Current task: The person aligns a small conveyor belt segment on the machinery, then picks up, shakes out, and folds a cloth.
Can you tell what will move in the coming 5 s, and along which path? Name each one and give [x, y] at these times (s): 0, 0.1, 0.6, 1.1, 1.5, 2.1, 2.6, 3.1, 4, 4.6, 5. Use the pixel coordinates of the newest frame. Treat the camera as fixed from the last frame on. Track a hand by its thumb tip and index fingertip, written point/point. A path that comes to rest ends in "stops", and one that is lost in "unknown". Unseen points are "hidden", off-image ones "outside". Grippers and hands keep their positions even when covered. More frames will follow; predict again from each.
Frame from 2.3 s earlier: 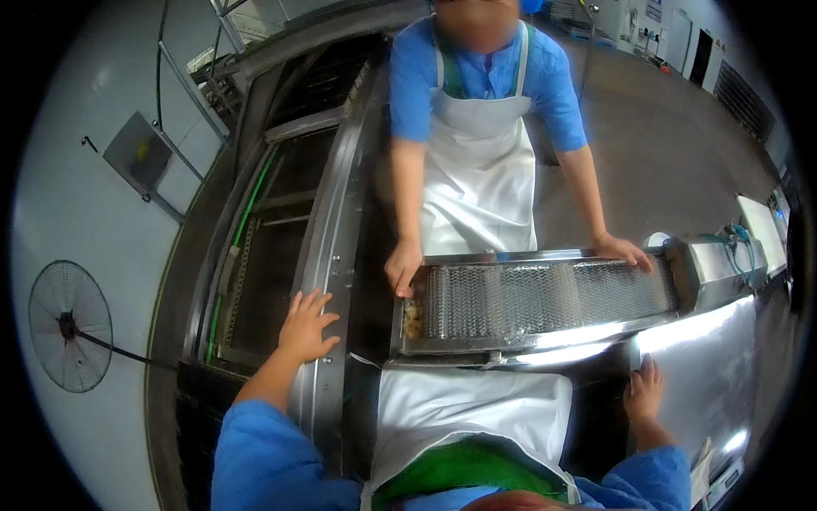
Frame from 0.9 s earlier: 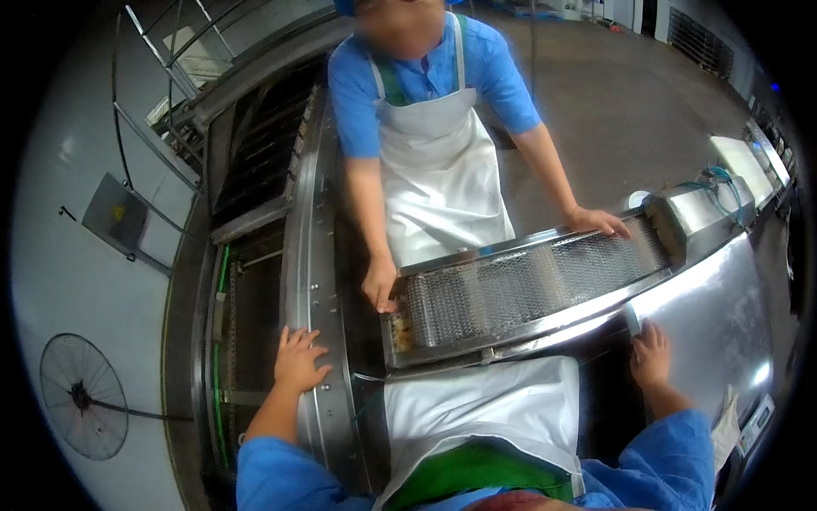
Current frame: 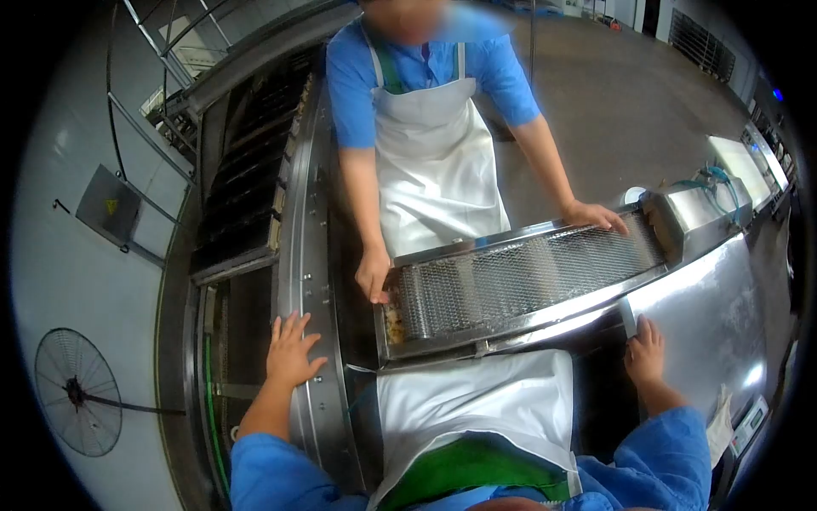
right hand: [632, 351]/[632, 343] [632, 350]/[632, 344] [631, 348]/[630, 332] [631, 351]/[632, 327] [639, 342]/[650, 324] [668, 381]/[677, 373] stops

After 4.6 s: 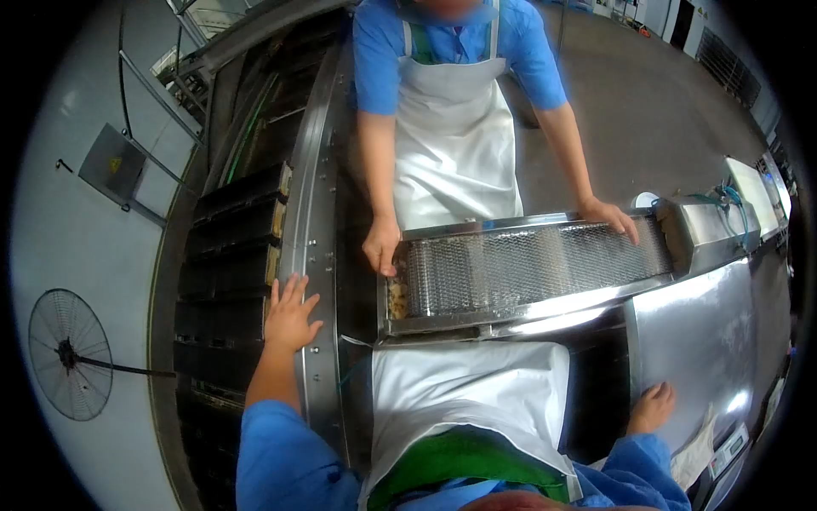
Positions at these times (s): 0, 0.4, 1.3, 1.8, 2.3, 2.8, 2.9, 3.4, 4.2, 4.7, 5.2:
right hand: [659, 386]/[668, 383] [659, 387]/[667, 383] [658, 386]/[667, 382] [658, 387]/[667, 382] [658, 387]/[667, 383] [659, 385]/[667, 382] [658, 385]/[667, 382] [657, 386]/[665, 384] [581, 304]/[608, 302] [497, 404]/[549, 391] outside/[532, 502]

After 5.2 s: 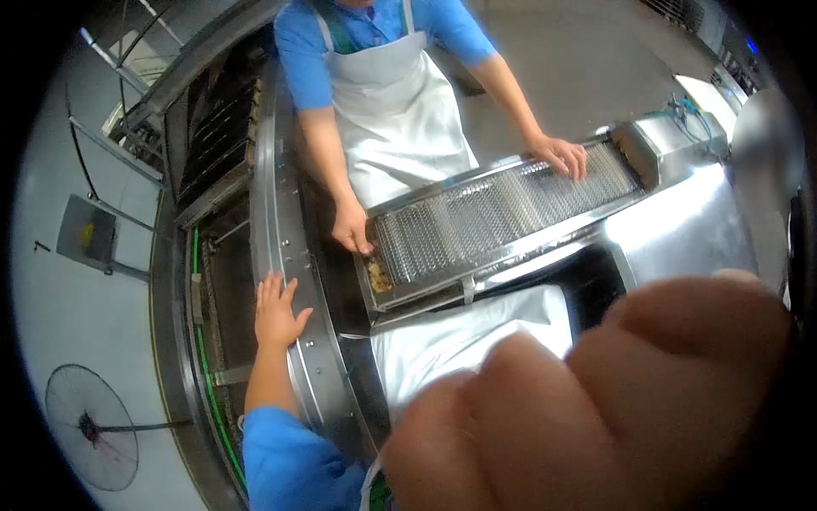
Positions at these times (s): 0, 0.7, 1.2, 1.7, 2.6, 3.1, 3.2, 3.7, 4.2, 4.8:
right hand: [469, 434]/[528, 403] [484, 439]/[533, 415] [561, 429]/[623, 392] [495, 391]/[519, 372] [498, 384]/[505, 370] [487, 373]/[481, 351] [485, 371]/[475, 347] [512, 350]/[492, 319] [607, 247]/[599, 221] [625, 301]/[638, 272]

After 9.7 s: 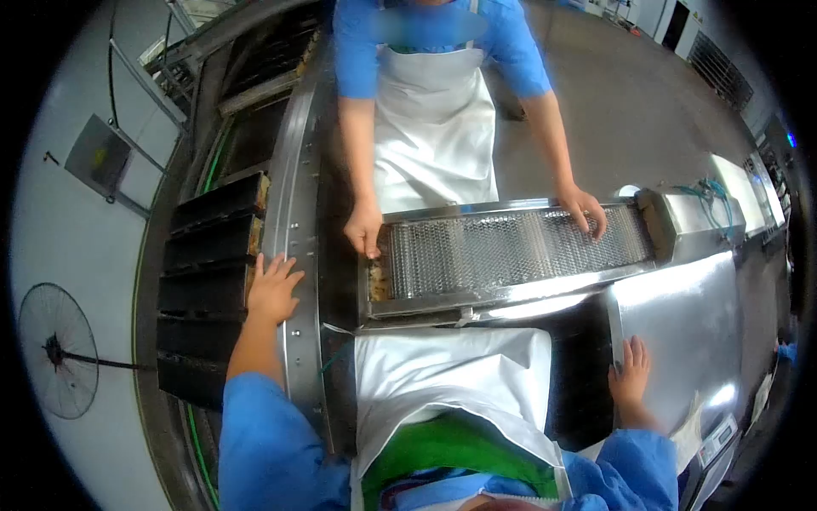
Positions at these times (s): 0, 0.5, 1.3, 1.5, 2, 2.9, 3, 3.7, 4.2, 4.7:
left hand: [296, 302]/[300, 274] [303, 307]/[307, 282] [314, 326]/[317, 305] [314, 327]/[315, 306] [315, 327]/[314, 326] stops

